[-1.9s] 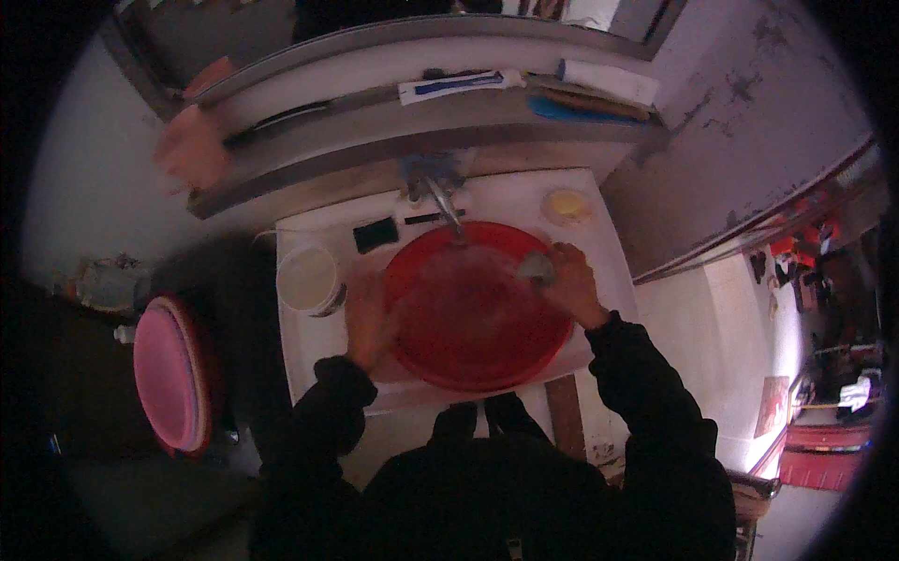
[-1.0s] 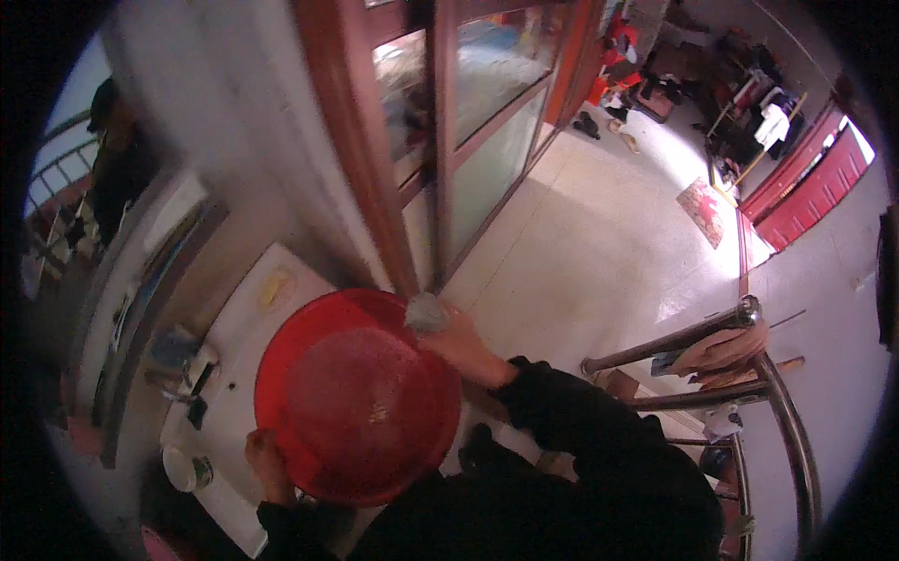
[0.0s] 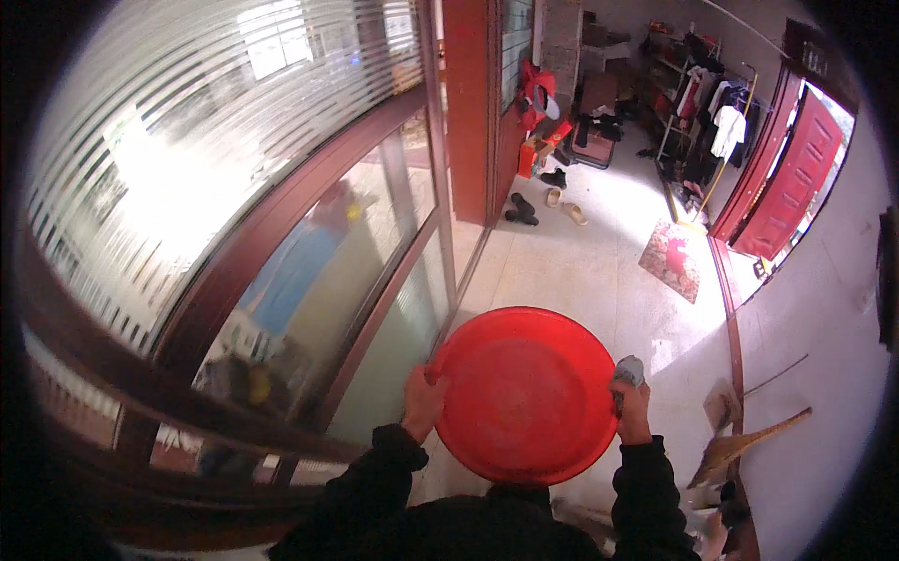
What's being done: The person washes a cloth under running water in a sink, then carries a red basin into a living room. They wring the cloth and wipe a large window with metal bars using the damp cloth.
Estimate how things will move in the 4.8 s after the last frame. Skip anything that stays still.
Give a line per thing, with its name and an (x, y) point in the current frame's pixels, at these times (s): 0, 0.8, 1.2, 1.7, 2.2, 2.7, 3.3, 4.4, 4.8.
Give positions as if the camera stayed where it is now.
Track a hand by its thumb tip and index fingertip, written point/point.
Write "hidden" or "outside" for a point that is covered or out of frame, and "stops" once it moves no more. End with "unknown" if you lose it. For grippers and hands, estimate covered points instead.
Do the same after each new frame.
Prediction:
red plastic basin: (524, 396) (534, 211) (489, 172) (416, 160) (360, 135) (334, 118) (325, 101) (311, 87) (308, 85)
gray-green cleaning cloth: (628, 374) (593, 186) (528, 139) (440, 129) (385, 113) (355, 98) (344, 83) (325, 74) (320, 74)
left hand: (444, 378)/(435, 376) (480, 209)/(471, 214) (442, 189)/(437, 197) (380, 181)/(378, 189) (327, 149)/(327, 156) (307, 133)/(306, 137) (305, 112)/(303, 117) (297, 96)/(296, 99) (295, 93)/(293, 95)
right hand: (612, 382)/(618, 374) (584, 192)/(588, 186) (523, 146)/(525, 140) (436, 135)/(437, 131) (381, 117)/(382, 115) (352, 103)/(353, 100) (341, 87)/(342, 85) (323, 76)/(324, 75) (318, 75)/(319, 74)

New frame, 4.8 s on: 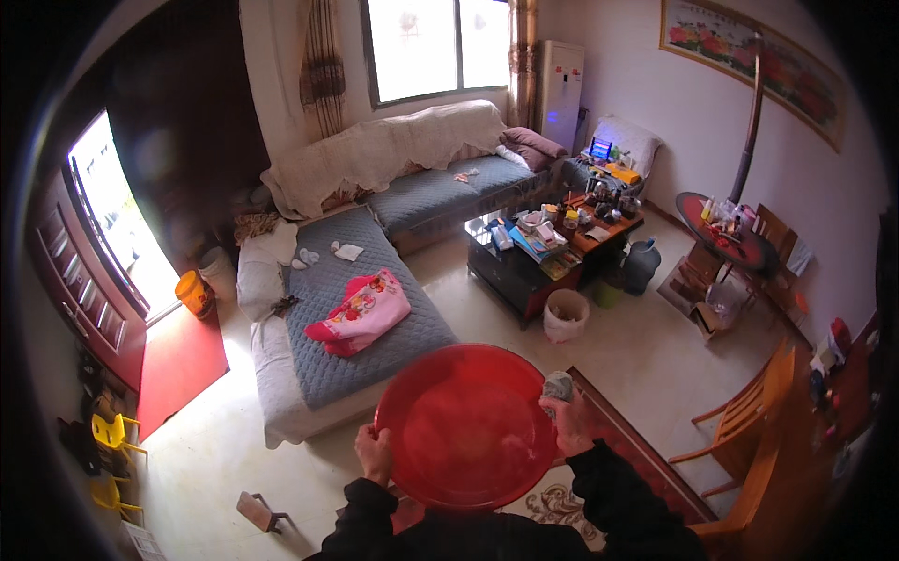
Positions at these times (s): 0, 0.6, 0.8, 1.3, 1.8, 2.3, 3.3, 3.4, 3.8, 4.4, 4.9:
red plastic basin: (466, 426) (455, 269) (444, 244) (424, 201) (431, 167) (468, 164) (542, 195) (545, 198) (549, 204) (553, 176) (553, 176)
gray-green cleaning cloth: (558, 388) (511, 234) (490, 210) (459, 180) (465, 159) (501, 162) (566, 203) (569, 207) (574, 214) (546, 173) (544, 190)
left hand: (385, 429)/(379, 427) (396, 284)/(391, 289) (391, 262)/(386, 267) (380, 213)/(377, 215) (395, 168)/(394, 169) (438, 160)/(438, 161) (520, 190)/(522, 191) (522, 193)/(525, 194) (526, 198)/(527, 200) (552, 171)/(557, 177) (551, 192)/(548, 195)
right hand: (543, 399)/(552, 389) (501, 242)/(506, 234) (483, 220)/(485, 212) (454, 183)/(455, 182) (459, 161)/(463, 159) (495, 161)/(500, 162) (561, 202)/(566, 204) (564, 205)/(570, 209) (570, 212)/(576, 217) (546, 174)/(546, 178) (539, 186)/(541, 189)

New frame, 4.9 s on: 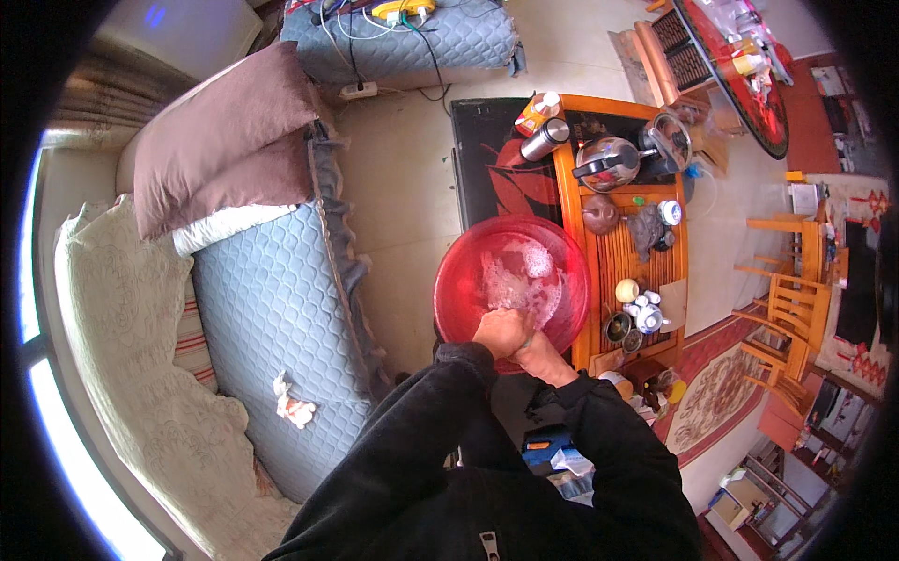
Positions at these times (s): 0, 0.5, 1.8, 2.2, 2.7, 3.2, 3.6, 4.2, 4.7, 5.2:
gray-green cleaning cloth: (523, 345) (485, 339) (305, 515) (291, 507) (291, 480) (271, 485) (291, 484) (293, 518) outside outside
left hand: (530, 322)/(522, 322) (484, 341)/(482, 322) (302, 536)/(299, 529) (298, 513)/(290, 501) (297, 495)/(295, 488) (283, 491)/(277, 478) (295, 501)/(295, 485) (298, 526)/(293, 521) outside outside
right hand: (501, 351)/(506, 342) (479, 367)/(495, 321) (297, 499)/(282, 482) (305, 510)/(287, 492) (274, 478)/(272, 472) (264, 486)/(264, 477) (289, 482)/(284, 471) (287, 519)/(274, 502) (213, 556)/(220, 554) outside/(281, 560)

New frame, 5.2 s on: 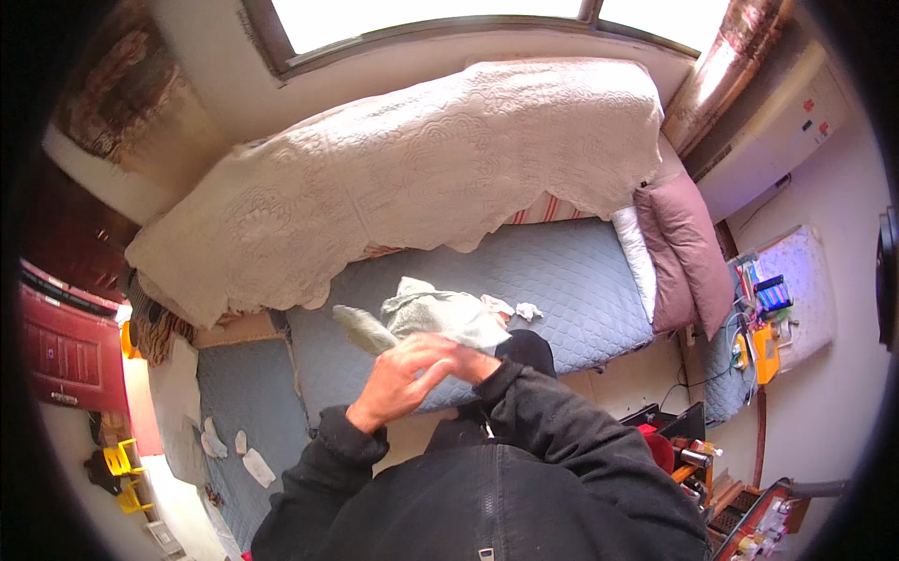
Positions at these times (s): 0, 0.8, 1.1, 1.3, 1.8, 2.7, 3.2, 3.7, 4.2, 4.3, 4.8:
gray-green cleaning cloth: (428, 317) (553, 229) (621, 166) (615, 128) (477, 109) (238, 86) (293, 77) (335, 32) outside outside outside
sliding window screen panel: (428, 13) (428, 13) (428, 13) (428, 13) (428, 13) outside hidden hidden hidden hidden hidden
left hand: (426, 342)/(436, 337) (595, 211)/(575, 187) (617, 172)/(626, 180) (538, 126)/(548, 136) (515, 110)/(503, 104) (225, 87)/(228, 91) (279, 78)/(294, 65) (320, 34)/(339, 32) outside outside outside
right hand: (420, 331)/(403, 316) (566, 227)/(555, 229) (645, 163)/(630, 158) (599, 126)/(582, 120) (462, 105)/(451, 94) outside outside (376, 27)/(374, 28) outside outside outside

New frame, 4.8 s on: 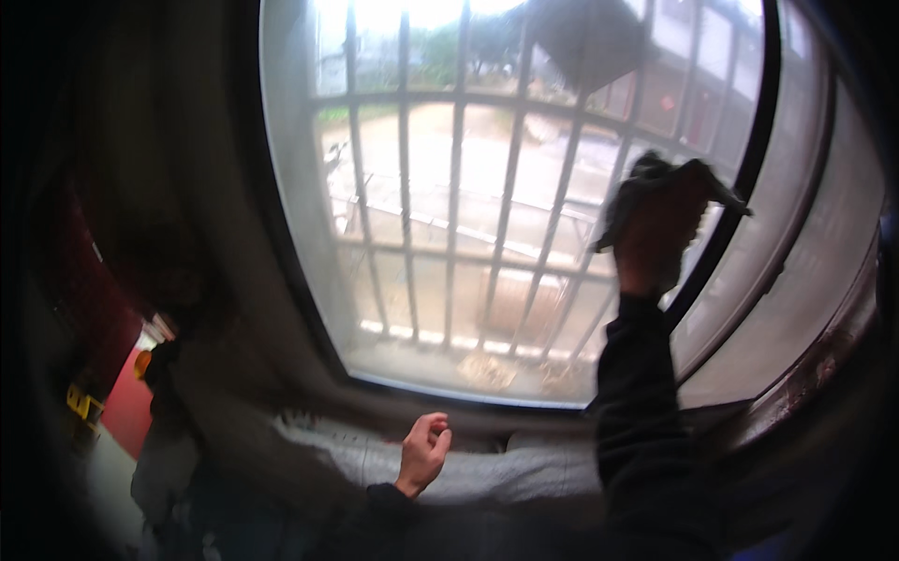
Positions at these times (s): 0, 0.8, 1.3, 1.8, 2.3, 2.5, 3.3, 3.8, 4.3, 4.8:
gray-green cleaning cloth: (657, 208) (547, 200) (319, 71) outside outside (707, 70) outside (728, 277) (701, 278) (661, 248)
sliding window screen panel: (804, 224) (804, 224) (804, 224) (804, 224) (804, 224) (804, 224) (826, 258) (826, 263) (824, 274) (824, 274)
left hand: (450, 429)/(445, 414) (592, 237)/(599, 215) (386, 7)/(379, 4) outside outside (691, 86)/(693, 54) outside (736, 287)/(744, 274) (691, 280)/(692, 269) (638, 250)/(648, 219)
right hand: (625, 207)/(633, 191) (629, 236)/(628, 217) (620, 180)/(642, 142) (623, 158)/(642, 125) (594, 170)/(629, 127) (651, 192)/(666, 169) (763, 266)/(782, 250) (767, 268)/(786, 254) (703, 274)/(721, 256) (642, 251)/(656, 219)

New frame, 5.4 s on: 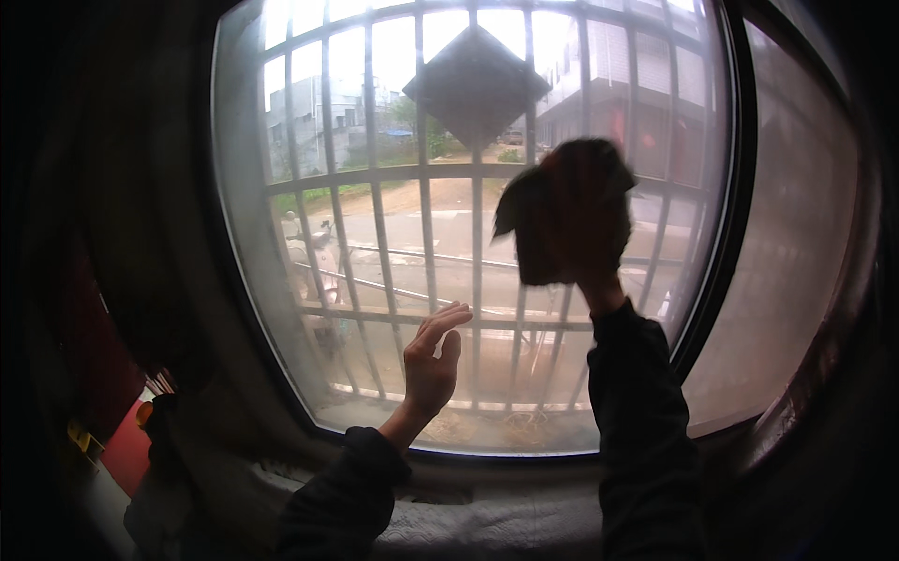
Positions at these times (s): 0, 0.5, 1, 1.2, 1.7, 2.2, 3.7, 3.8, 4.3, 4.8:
gray-green cleaning cloth: (569, 210) (431, 387) (330, 198) (297, 328) (255, 232) (344, 347) (360, 343) (362, 343) (576, 390) (596, 414)
left hand: (451, 335)/(466, 316) (385, 380)/(384, 363) (338, 371)/(325, 347) (322, 377)/(305, 352) (290, 409)/(286, 394) (320, 417)/(312, 394) (373, 349)/(347, 316) (378, 352)/(349, 318) (573, 397)/(590, 375) (592, 426)/(612, 417)
right hand: (538, 210)/(552, 167) (411, 404)/(412, 400) (328, 173)/(325, 161) (285, 345)/(282, 339) (243, 246)/(234, 230) (334, 358)/(330, 349) (365, 376)/(353, 340) (372, 386)/(355, 351) (519, 500)/(519, 484) (554, 521)/(552, 512)

